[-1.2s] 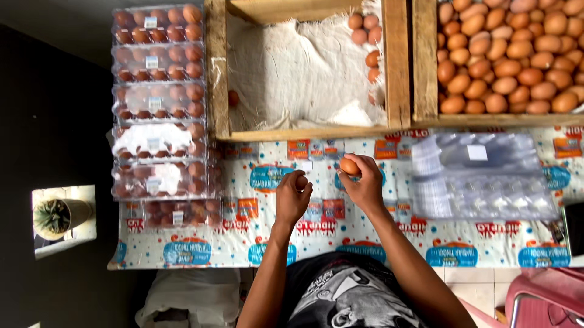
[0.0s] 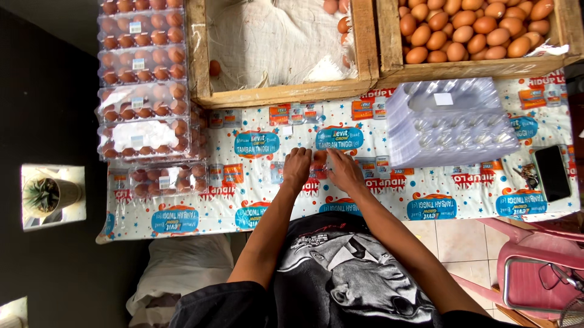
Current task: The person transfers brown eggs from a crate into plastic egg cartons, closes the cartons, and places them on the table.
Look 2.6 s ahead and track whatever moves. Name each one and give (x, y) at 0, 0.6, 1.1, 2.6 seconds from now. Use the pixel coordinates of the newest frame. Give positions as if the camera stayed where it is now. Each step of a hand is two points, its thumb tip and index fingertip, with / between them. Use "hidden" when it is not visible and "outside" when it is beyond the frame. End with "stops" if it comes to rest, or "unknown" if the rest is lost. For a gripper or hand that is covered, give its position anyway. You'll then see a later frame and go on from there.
brown egg: (214, 67) (214, 67) (214, 67) (279, 47)
left hand: (303, 167)/(309, 156) (300, 150)/(298, 150) (251, 77)/(248, 66) (283, 54)/(284, 40)
right hand: (328, 172)/(327, 148) (322, 152)/(319, 136) (294, 105)/(295, 102) outside

